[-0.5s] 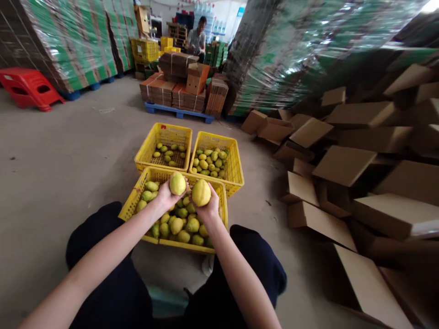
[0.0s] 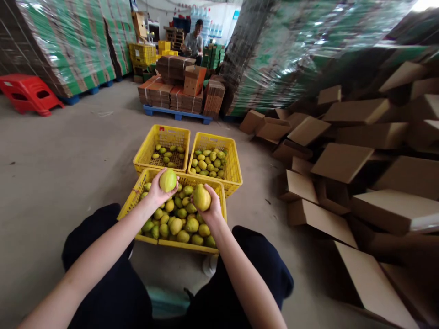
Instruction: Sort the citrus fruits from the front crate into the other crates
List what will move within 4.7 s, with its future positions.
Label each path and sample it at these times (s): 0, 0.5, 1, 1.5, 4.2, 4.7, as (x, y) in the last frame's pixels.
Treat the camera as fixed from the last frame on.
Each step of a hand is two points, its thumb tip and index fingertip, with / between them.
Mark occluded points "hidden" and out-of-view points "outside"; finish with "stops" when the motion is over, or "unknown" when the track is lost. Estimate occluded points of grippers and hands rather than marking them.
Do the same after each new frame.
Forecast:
large yellow citrus fruit: (202, 197) (202, 191) (199, 193) (194, 188) (202, 222) (216, 193)
left hand: (167, 169)/(172, 172) (171, 174)/(182, 175) stops
right hand: (203, 184)/(202, 187) (210, 180)/(203, 182) (207, 184)/(200, 184) (198, 184)/(198, 180) (198, 208)/(197, 211) (212, 190)/(210, 192)

